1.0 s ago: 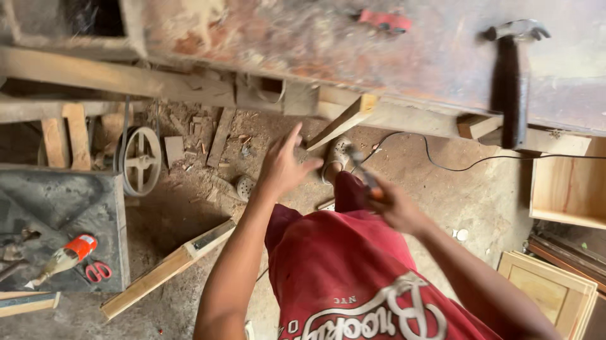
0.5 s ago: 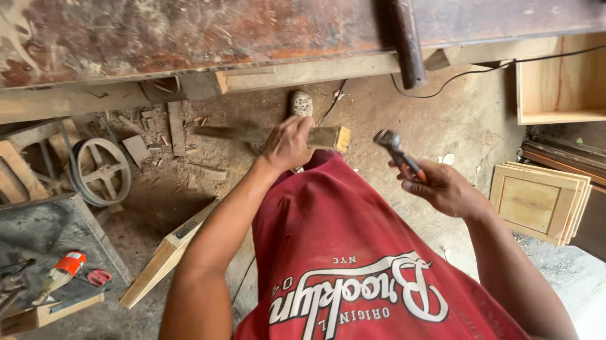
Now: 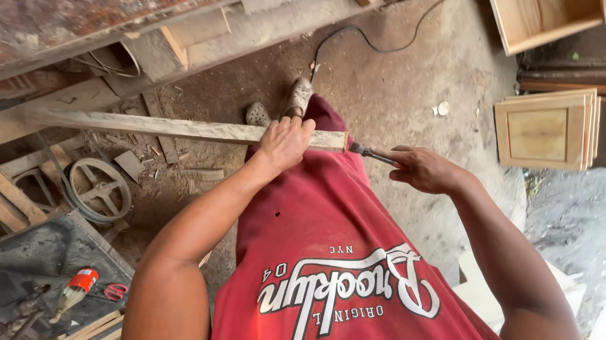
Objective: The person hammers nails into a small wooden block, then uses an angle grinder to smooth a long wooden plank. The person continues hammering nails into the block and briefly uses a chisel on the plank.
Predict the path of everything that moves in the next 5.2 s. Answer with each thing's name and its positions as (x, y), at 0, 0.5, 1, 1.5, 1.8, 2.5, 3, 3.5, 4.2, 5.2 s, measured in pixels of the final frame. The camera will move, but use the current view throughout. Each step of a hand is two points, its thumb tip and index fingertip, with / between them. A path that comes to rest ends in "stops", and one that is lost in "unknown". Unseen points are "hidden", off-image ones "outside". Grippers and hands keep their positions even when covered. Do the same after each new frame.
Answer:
long wooden stick: (194, 129) (250, 115) (254, 121) (264, 108) (327, 115) (256, 89) (256, 70) (251, 66) (250, 88) (479, 46)
red-handled pincers: (378, 156) (406, 168) (394, 174) (390, 168) (445, 130) outside stops
claw hammer with dark handle: outside outside outside outside outside outside (302, 85) (277, 75) (306, 40) outside
left hand: (296, 140)/(302, 132) (348, 145)/(347, 142) (350, 151)/(349, 151) (348, 147)/(352, 142) (361, 146)/(369, 138) (272, 88)/(254, 78) (266, 72)/(253, 62) (267, 74)/(252, 53) (267, 88)/(247, 77) (491, 67)/outside
right hand: (389, 177)/(372, 152) (419, 181)/(405, 160) (407, 177)/(407, 176) (401, 172)/(403, 169) (443, 145)/(445, 145) outside (318, 98)/(306, 69) (308, 92)/(274, 52) (314, 70)/(311, 12) (374, 91)/(375, 63)

